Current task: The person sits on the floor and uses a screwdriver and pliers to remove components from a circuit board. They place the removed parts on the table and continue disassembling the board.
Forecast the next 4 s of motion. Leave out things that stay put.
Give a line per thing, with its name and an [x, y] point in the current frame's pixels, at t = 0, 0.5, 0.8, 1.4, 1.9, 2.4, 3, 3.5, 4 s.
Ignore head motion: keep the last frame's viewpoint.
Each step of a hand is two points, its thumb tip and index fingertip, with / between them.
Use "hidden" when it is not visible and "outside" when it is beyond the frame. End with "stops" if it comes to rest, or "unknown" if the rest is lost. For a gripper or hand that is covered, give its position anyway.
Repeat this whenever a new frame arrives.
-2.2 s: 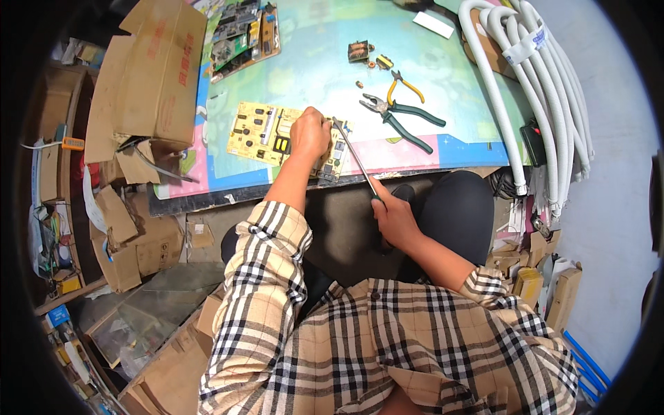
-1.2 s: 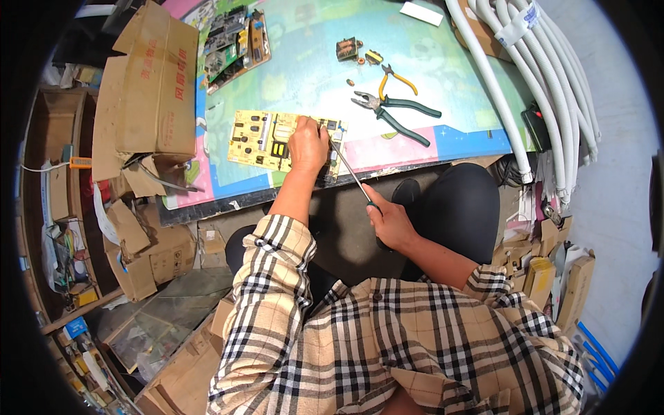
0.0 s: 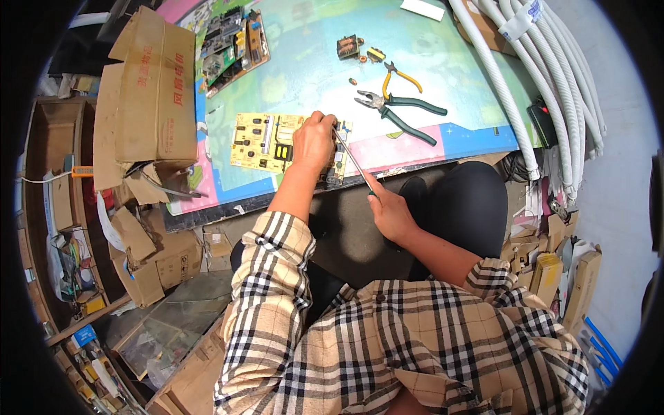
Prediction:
long screwdriver with green handle: [362, 173] [355, 183] [359, 164] [377, 158] [376, 142] [352, 162] [345, 164] [340, 171] [337, 176]
left hand: [328, 128]/[333, 120] [325, 131]/[319, 131] [320, 131]/[315, 131] [340, 77]/[336, 79] [244, 171]/[247, 168] [256, 190]/[255, 191] [306, 203]/[297, 201] stops
right hand: [370, 199]/[367, 172] [364, 209]/[362, 181] [374, 190]/[370, 165] [391, 182]/[387, 163] [386, 174]/[390, 167] [370, 189]/[375, 178] [368, 192]/[372, 179] [367, 197]/[368, 183] [364, 202]/[366, 188]

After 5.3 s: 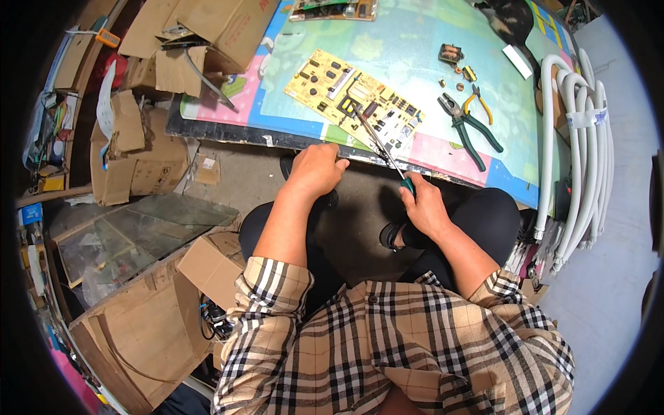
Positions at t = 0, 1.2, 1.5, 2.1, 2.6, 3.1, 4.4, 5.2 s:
yellow circuit board: [354, 105] [355, 105] [353, 106] [345, 103] [350, 108] [352, 96] [332, 117] [332, 118]
long screwdriver with green handle: [388, 156] [405, 145] [424, 137] [425, 134] [413, 138] [424, 130] [416, 148] [420, 133]
left hand: [345, 162]/[332, 158] [343, 114]/[349, 107] [339, 118]/[348, 107] [350, 120]/[343, 113] [359, 128]/[351, 117] [341, 122]/[341, 100] [335, 136]/[318, 99] [367, 139]/[327, 91]
right hand: [403, 189]/[407, 175] [416, 185]/[421, 171] [429, 176]/[433, 166] [431, 174]/[433, 164] [423, 181]/[426, 169] [431, 179]/[435, 162] [434, 194]/[435, 170] [457, 149]/[445, 135]

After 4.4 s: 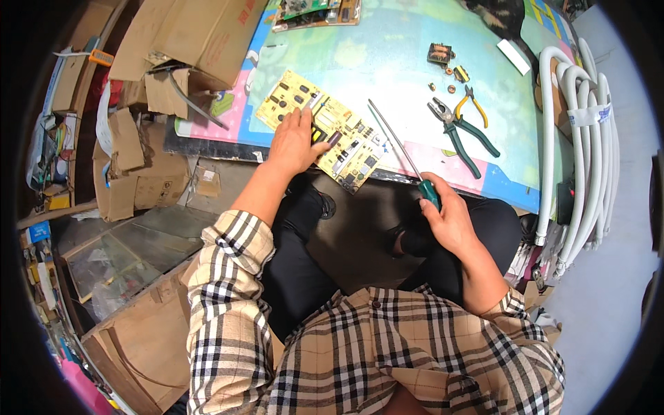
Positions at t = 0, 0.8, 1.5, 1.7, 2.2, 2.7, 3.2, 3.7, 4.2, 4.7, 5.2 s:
yellow circuit board: [322, 128] [325, 126] [325, 127] [324, 127] [325, 128] [326, 128] [326, 129] [326, 129] [330, 128] stops
long screwdriver with green handle: [407, 156] [407, 142] [411, 159] [412, 160] [416, 153] [421, 152] [423, 156] [412, 167] [415, 179] [372, 196] [384, 192]
left hand: [326, 145]/[308, 109] [359, 147]/[317, 100] unknown
right hand: [426, 203]/[427, 178] [446, 159]/[433, 144] [450, 197]/[434, 169] [448, 199]/[434, 172] [451, 178]/[442, 162] [458, 179]/[445, 162] [455, 181]/[444, 162] [449, 197]/[437, 177] [452, 217]/[444, 195] [405, 227]/[393, 206] [416, 229]/[407, 207]

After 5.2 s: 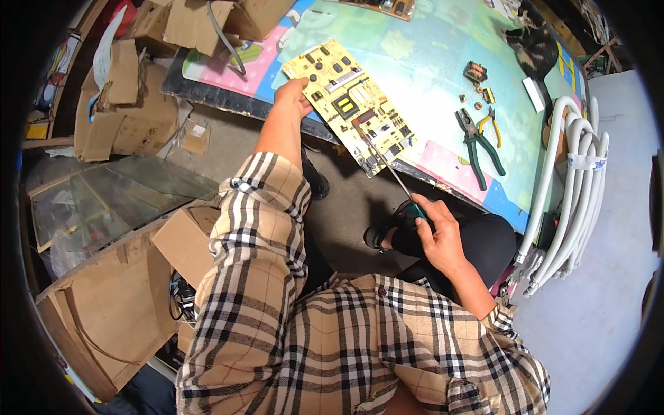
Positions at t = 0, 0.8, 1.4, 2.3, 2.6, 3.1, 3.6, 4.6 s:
yellow circuit board: [349, 106] [366, 103] [373, 109] stops
long screwdriver with green handle: [396, 177] [428, 166] [425, 172] [396, 184] [399, 180] [403, 179] [411, 181] [402, 173]
left hand: [307, 80]/[308, 82] [335, 124]/[337, 119] [367, 139]/[347, 81] [363, 143]/[360, 86] [362, 142]/[356, 85] [366, 141]/[364, 84] stops
right hand: [420, 221]/[417, 197] [444, 211]/[445, 188] [440, 213]/[441, 189] [398, 213]/[406, 212] [396, 207]/[401, 213] [404, 203]/[410, 211] [413, 202]/[423, 205] [405, 198]/[405, 212]

